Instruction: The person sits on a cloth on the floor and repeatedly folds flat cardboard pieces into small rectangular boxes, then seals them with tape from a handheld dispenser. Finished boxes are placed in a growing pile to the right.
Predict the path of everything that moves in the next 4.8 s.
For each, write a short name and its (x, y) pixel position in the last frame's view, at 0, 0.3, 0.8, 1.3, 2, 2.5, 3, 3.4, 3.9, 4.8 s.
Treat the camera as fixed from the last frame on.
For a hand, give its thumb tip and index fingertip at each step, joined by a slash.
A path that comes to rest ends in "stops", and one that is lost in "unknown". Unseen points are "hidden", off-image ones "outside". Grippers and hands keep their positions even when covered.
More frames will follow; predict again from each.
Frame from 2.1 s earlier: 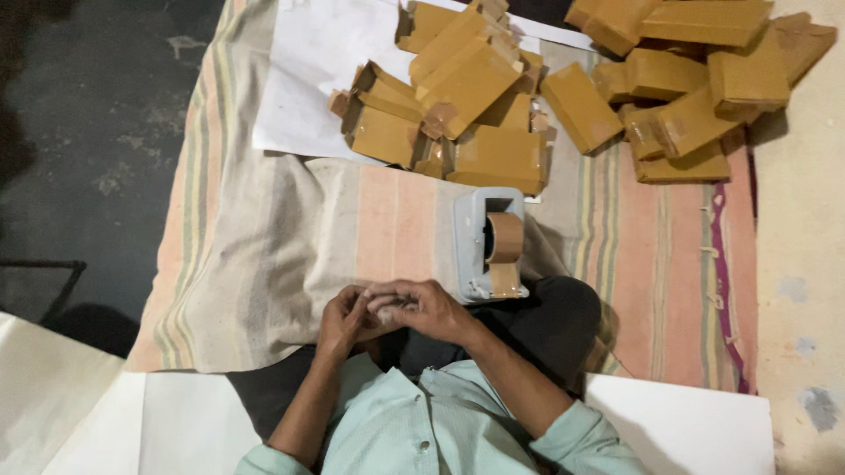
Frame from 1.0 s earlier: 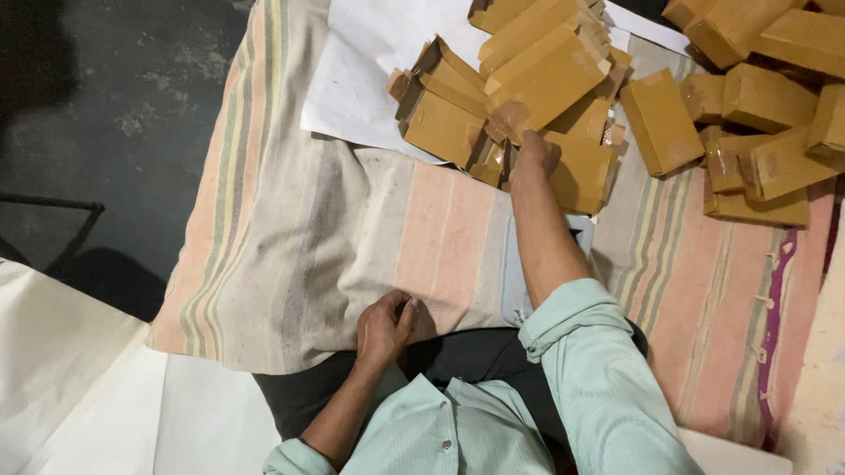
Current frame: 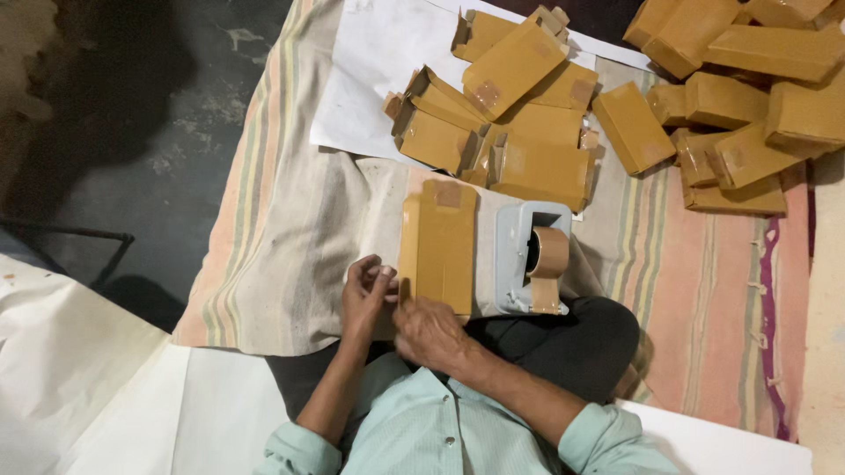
brown cardboard box: (438, 251) (441, 260) (438, 276) (440, 302) (444, 318) (441, 323) (439, 324) (441, 326) (446, 317) (478, 321)
left hand: (384, 269)/(376, 259) (394, 272)/(379, 261) (460, 306)/(453, 277) (426, 253)/(408, 232) (422, 263)/(405, 241) (413, 257)/(412, 260) (413, 261)/(402, 255) (425, 262)/(421, 265) (437, 265)/(437, 254) (495, 277)/(505, 267)
right hand: (397, 336)/(402, 323) (437, 302)/(450, 278) (459, 275)/(449, 274) (456, 275)/(447, 270) (450, 270)/(456, 263) (467, 260)/(456, 265) (447, 259)/(443, 253) (449, 263)/(438, 263) (498, 287)/(494, 274) (542, 272)/(532, 279)

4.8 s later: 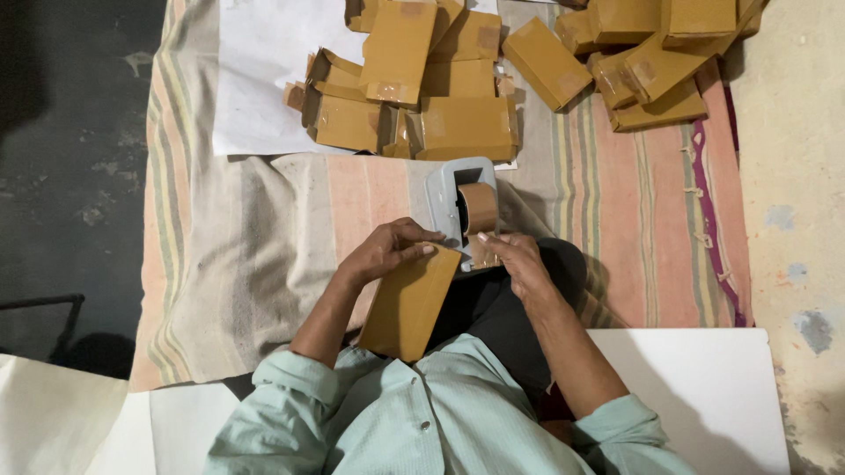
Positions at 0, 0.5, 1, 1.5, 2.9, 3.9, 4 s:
brown cardboard box: (409, 301) (397, 306) (395, 302) (398, 299) (352, 301) (343, 306) (343, 307)
strip of brown tape: hidden hidden (482, 286) (483, 294) (438, 304) (377, 309) (378, 309)
left hand: (433, 251)/(443, 238) (428, 256)/(441, 237) (426, 253)/(440, 234) (429, 250)/(441, 231) (362, 285)/(323, 237) (360, 315)/(302, 273) (361, 317)/(305, 274)
right hand: (483, 235)/(477, 244) (485, 236)/(495, 229) (486, 284)/(482, 289) (485, 291)/(482, 300) (447, 301)/(435, 304) (368, 288)/(368, 309) (368, 289)/(368, 310)

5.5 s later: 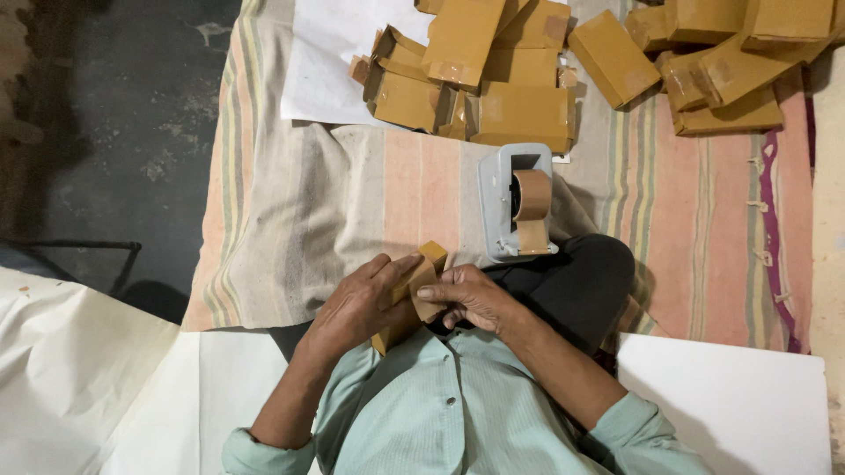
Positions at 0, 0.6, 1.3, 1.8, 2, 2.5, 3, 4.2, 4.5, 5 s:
brown cardboard box: (408, 296) (411, 296) (410, 302) (407, 289) (399, 283) (401, 289) (425, 292) (431, 286) (426, 288) (427, 293)
strip of brown tape: (426, 290) (419, 268) (411, 265) (407, 262) hidden hidden hidden hidden hidden hidden
left hand: (406, 312)/(416, 252) (397, 301)/(410, 247) (424, 277)/(411, 260) (404, 289)/(373, 241) (387, 270)/(348, 229) (382, 259)/(363, 234) (408, 258)/(393, 246) (411, 223)/(425, 234) (405, 222)/(406, 225) (414, 216)/(420, 229)
right hand: (426, 289)/(425, 299) (441, 262)/(440, 240) (411, 282)/(422, 254) (413, 293)/(424, 242) (413, 292)/(424, 235) (426, 273)/(422, 250) (451, 261)/(459, 237) (461, 201)/(447, 210) (439, 218)/(432, 210) (441, 234)/(432, 226)

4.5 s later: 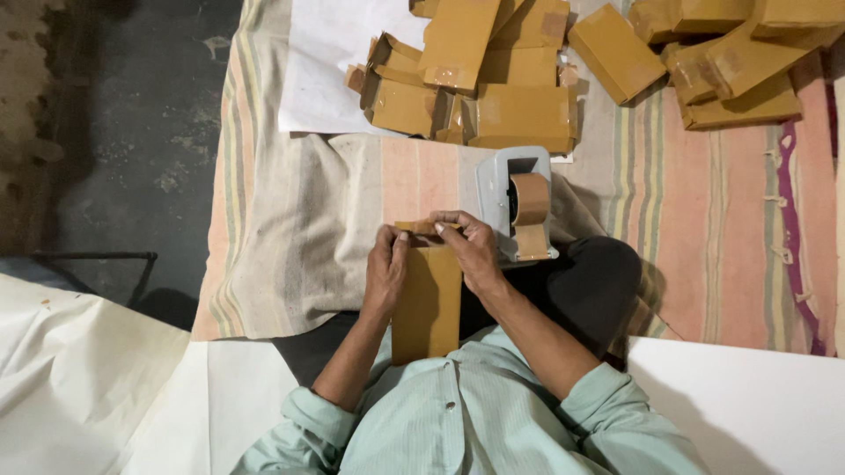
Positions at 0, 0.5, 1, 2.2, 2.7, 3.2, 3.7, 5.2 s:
brown cardboard box: (426, 297) (428, 302) (429, 305) (396, 228) (405, 227) (409, 212) (401, 208) (403, 211)
left hand: (403, 231)/(405, 234) (410, 226)/(419, 238) (419, 238)/(417, 255) (341, 216)/(331, 216) (402, 227)/(374, 196) (416, 246)/(385, 178) (397, 217)/(369, 176) (372, 207)/(328, 194)
right hand: (437, 225)/(431, 218) (441, 241)/(432, 234) (440, 243)/(435, 247) (443, 242)/(461, 208) (429, 233)/(442, 196) (425, 211)/(443, 174) (386, 209)/(394, 167) (438, 195)/(466, 164)

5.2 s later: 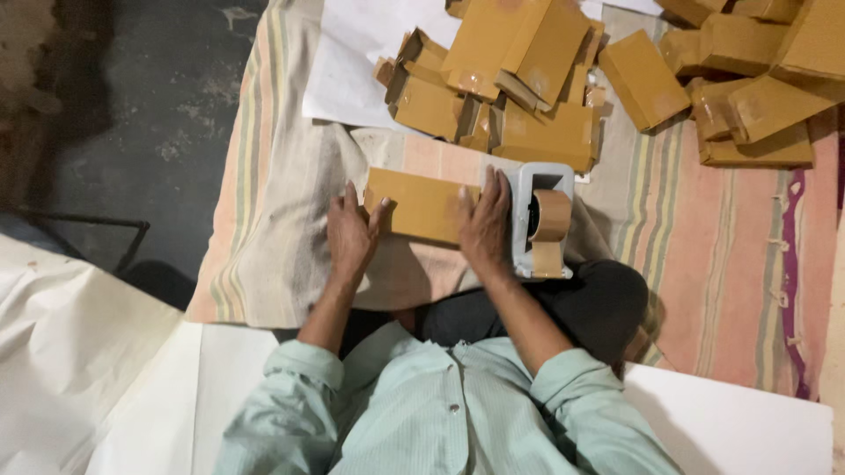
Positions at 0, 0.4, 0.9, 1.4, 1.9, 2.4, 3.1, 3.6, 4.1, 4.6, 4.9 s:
left hand: (392, 199)/(346, 181) (388, 203)/(370, 183) (373, 166)/(373, 163) (387, 179)/(382, 157) (402, 170)/(380, 173) (401, 168)/(380, 173) (399, 168)/(380, 168) (397, 173)/(382, 166) (386, 186)/(360, 167) stops
right hand: (462, 195)/(492, 167) (439, 216)/(464, 179) (415, 240)/(463, 184) (416, 245)/(458, 186) (412, 243)/(423, 169) (413, 246)/(445, 181) (416, 240)/(439, 169) (415, 236)/(442, 169) (454, 218)/(453, 212) (500, 343)/(498, 337) (511, 346)/(510, 339)

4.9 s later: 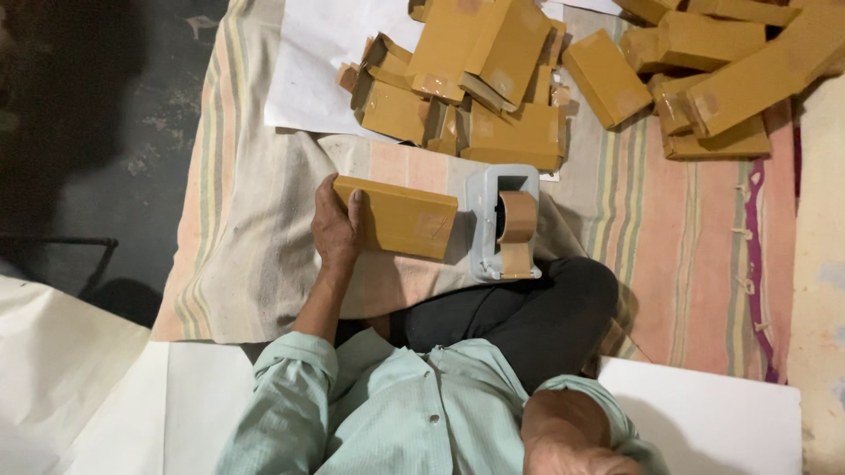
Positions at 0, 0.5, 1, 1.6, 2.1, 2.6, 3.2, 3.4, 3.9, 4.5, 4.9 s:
brown cardboard box: (396, 218) (401, 205) (413, 217) (406, 204) (594, 67) (718, 99) stops
brown cardboard box: (506, 51) (506, 51) (506, 51) (506, 51) (506, 51) (506, 51) (506, 51) (506, 45) (499, 37) (406, 208) (410, 201)
left hand: (358, 189)/(332, 173) (362, 185)/(339, 170) (375, 192)/(351, 177) (352, 171)/(342, 157) (316, 186)/(351, 189) (364, 168)/(381, 176) (403, 172)/(395, 180) (405, 173)/(398, 180) (391, 167)/(389, 176) (373, 182)/(373, 173) (398, 184)/(379, 161)
right hand: (487, 360)/(486, 353) (487, 354)/(487, 347) (493, 333)/(496, 325) (471, 233)/(509, 204) (627, 129)/(583, 136) (429, 194)/(426, 178) (483, 64)/(509, 64) (482, 72)/(531, 78) (507, 62)/(517, 47) (425, 211)/(445, 186) (419, 217)/(442, 182)

